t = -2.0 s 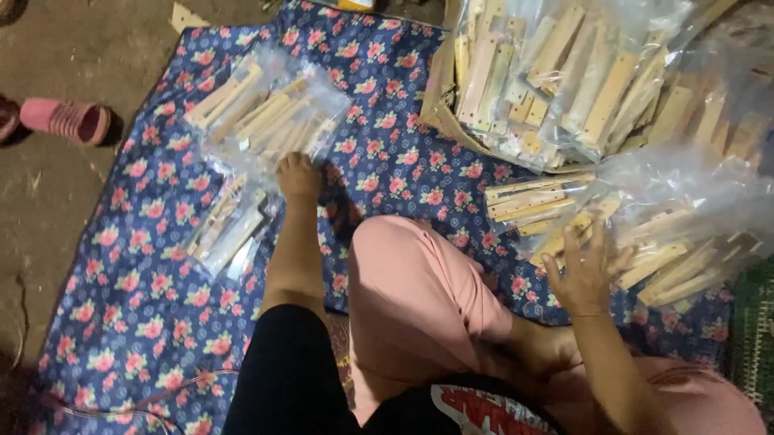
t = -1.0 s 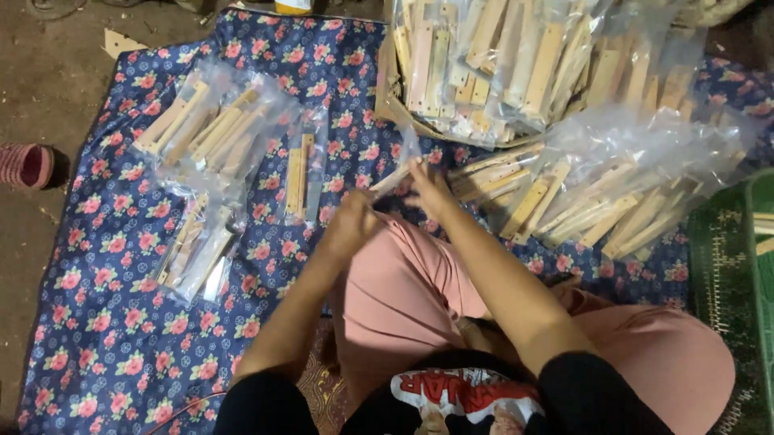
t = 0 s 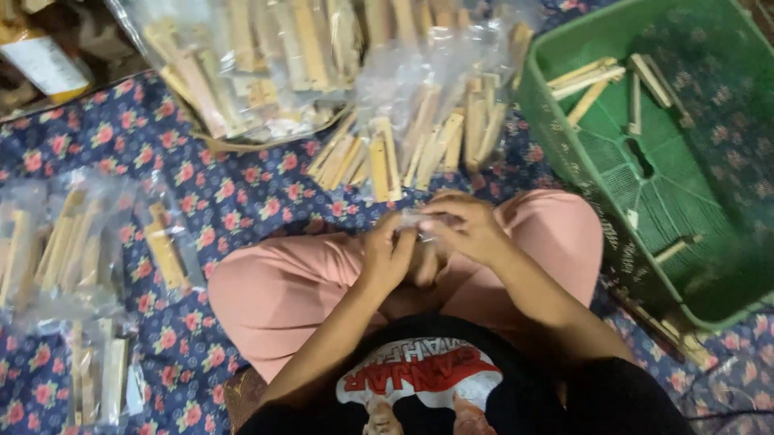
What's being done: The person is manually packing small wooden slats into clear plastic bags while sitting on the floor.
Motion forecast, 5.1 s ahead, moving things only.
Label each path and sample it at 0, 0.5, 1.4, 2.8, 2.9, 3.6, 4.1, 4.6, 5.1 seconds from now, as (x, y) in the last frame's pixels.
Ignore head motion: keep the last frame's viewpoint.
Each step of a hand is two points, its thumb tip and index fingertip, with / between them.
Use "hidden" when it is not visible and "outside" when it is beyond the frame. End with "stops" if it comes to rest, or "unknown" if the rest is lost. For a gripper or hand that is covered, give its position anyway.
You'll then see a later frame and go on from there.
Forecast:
clear plastic bag of wooden slats: (417, 230) (415, 225) (425, 208) (444, 203) (446, 208) (419, 193) (425, 209) (400, 200) (360, 155)
pair of pale wooden slats: (659, 242) (659, 242) (648, 246) (527, 171) (513, 178) (421, 188) (408, 224) (387, 217) hidden
left hand: (412, 224)/(417, 219) (421, 201)/(418, 208) (415, 184)/(407, 174) (428, 171)/(432, 165) (432, 170)/(436, 165) (393, 169)/(399, 155) (413, 270)/(425, 250) (383, 245)/(384, 236) (362, 197)/(314, 180)
right hand: (426, 227)/(422, 212) (424, 209)/(420, 204) (633, 215)/(639, 221) (551, 171)/(588, 157) (523, 175)/(562, 156) (429, 189)/(432, 188) (428, 132)/(425, 123) (439, 149)/(439, 137) (381, 120)/(380, 118)

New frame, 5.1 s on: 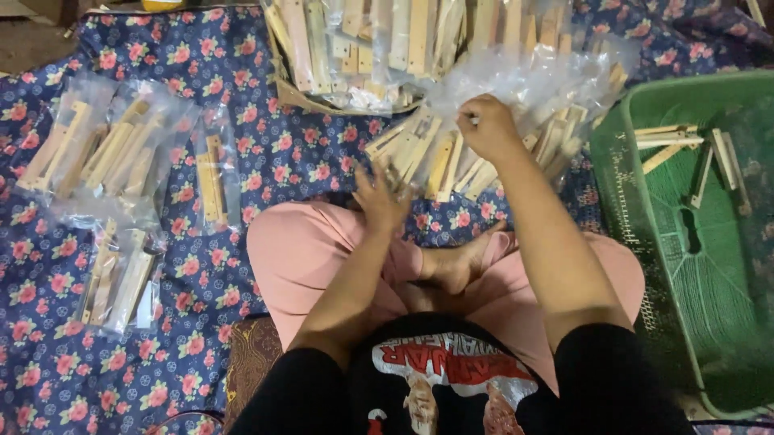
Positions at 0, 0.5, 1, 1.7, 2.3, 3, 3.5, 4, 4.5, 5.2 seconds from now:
clear plastic bag of yellow slats with blue label: (215, 172) (215, 172) (215, 172) (314, 134) (437, 229) (429, 232) (420, 244) (445, 231) (445, 219) (435, 223)
pair of notched wooden slats: (711, 220) (711, 220) (711, 220) (711, 220) (711, 220) (711, 220) (711, 220) (711, 220) (643, 227) (635, 262)
left hand: (414, 187)/(374, 156) (434, 208)/(421, 179) (263, 145)/(222, 137) (316, 167)/(303, 150) (447, 243)/(444, 196) (418, 228)/(412, 224) (413, 231)/(409, 219) (456, 212)/(452, 210) (459, 193)/(452, 195) (441, 194)/(439, 189)
right hand: (458, 118)/(457, 115) (410, 148)/(397, 129) (425, 163)/(434, 128) (403, 166)/(417, 121) (451, 221)/(447, 217) (452, 240)/(447, 241) (465, 247)/(466, 241) (702, 200)/(698, 196) (637, 230)/(625, 223) (633, 311)/(635, 300)

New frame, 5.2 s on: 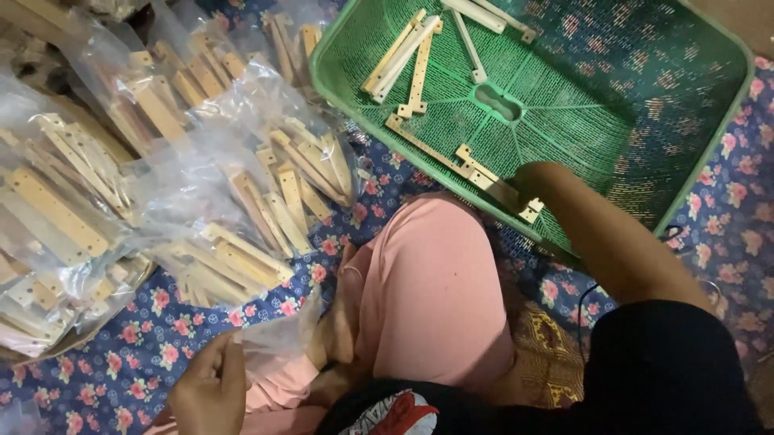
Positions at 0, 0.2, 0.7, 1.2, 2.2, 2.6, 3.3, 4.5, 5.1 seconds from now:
clear plastic bag of yellow slats with blue label: (281, 332) (279, 343) (271, 368) (266, 375) (281, 370) (288, 392) (250, 410) outside (252, 404)
pair of notched wooden slats: (484, 181) (484, 175) (510, 176) (429, 195) outside outside outside outside outside
left hand: (230, 346)/(233, 332) (230, 357)/(233, 344) (233, 378)/(230, 364) (219, 378)/(221, 363) (247, 353)/(257, 354) (251, 364)/(261, 357) (213, 395)/(229, 408) outside/(155, 414) (272, 432)/(276, 379)
right hand: (522, 214)/(521, 197) (522, 214)/(527, 204) (528, 185)/(538, 173) (513, 192)/(509, 165) (248, 419)/(247, 423) (237, 393)/(238, 396) (301, 434)/(308, 417) outside/(231, 433) (211, 369)/(219, 367)

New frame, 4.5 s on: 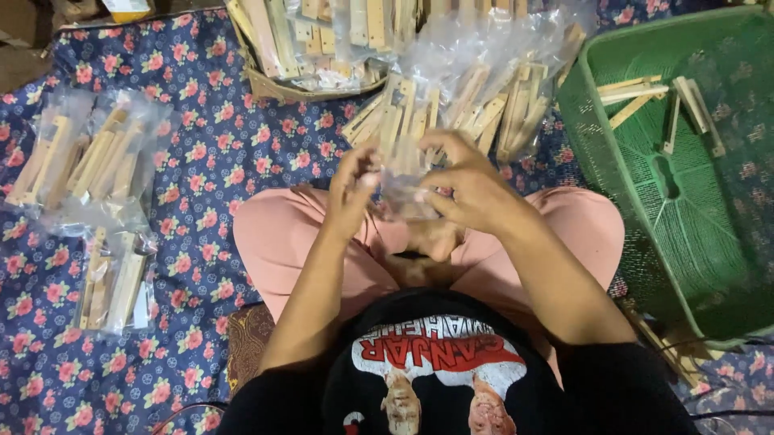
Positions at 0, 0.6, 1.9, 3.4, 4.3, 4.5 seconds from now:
clear plastic bag of yellow slats with blue label: (403, 191) (427, 195) (420, 200) (416, 103) stops
pair of notched wooden slats: (405, 199) (412, 202) (411, 216) hidden hidden hidden
left hand: (373, 173)/(373, 148) (399, 235)/(418, 208) (423, 221)/(424, 201) (422, 143)/(381, 107) (449, 161)/(400, 110) (440, 163)/(395, 110)
right hand: (424, 197)/(422, 192) (474, 132)/(472, 138) (406, 158)/(405, 151) (425, 61)/(446, 34) (512, 108)/(543, 89) (526, 106)/(549, 94)

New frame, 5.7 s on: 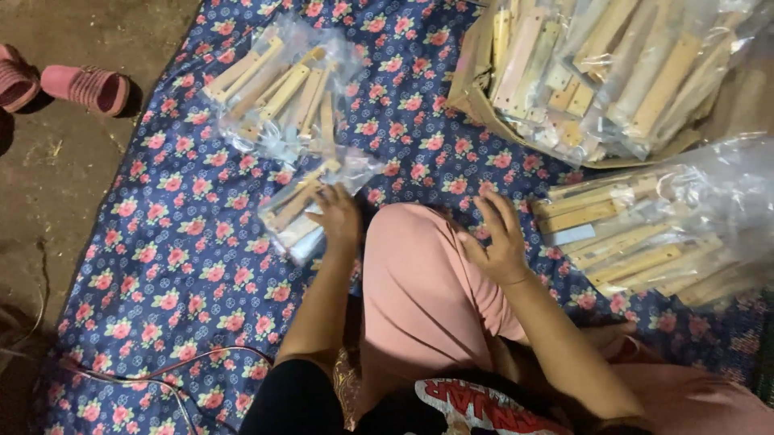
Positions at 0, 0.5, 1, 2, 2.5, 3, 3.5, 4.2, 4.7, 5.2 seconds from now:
clear plastic bag of pale slats: (312, 199) (336, 177) (550, 268) (590, 339) (617, 340) (651, 334) (631, 324) (633, 321) (566, 306) (620, 318)
clear plastic bag of tan slats: (300, 224) (328, 173) stops
notched yellow wooden slat: hidden hidden hidden hidden outside (767, 354) outside outside outside outside
left hand: (343, 200)/(337, 185) (349, 160)/(344, 148) (552, 299)/(563, 284) (592, 330)/(591, 307) (626, 327)/(625, 319) (672, 322)/(666, 319) (650, 312)/(648, 305) (658, 309)/(658, 307) (582, 303)/(581, 296) (630, 305)/(632, 298)
right hand: (459, 233)/(474, 197) (504, 253)/(518, 227) (564, 262)/(561, 257) (620, 342)/(632, 342) outside (761, 403)/(763, 405) outside outside outside outside

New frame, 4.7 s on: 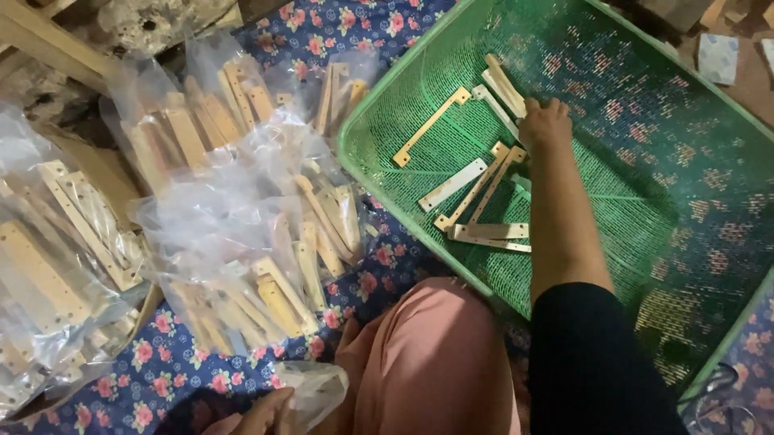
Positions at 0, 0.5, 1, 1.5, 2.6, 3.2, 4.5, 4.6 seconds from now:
clear plastic bag of pale slats: (311, 389) (282, 433) outside outside outside outside outside outside
notched yellow wooden slat: (508, 87) (529, 138) (436, 263) outside outside outside outside outside
flat pale wooden slat: (502, 97) (521, 164) (410, 263) (270, 434) hidden hidden outside outside
left hand: (290, 405)/(293, 390) outside/(250, 433) outside outside outside outside outside outside
right hand: (521, 118)/(529, 103) (537, 196)/(545, 183) (445, 326)/(452, 303) outside outside outside outside outside

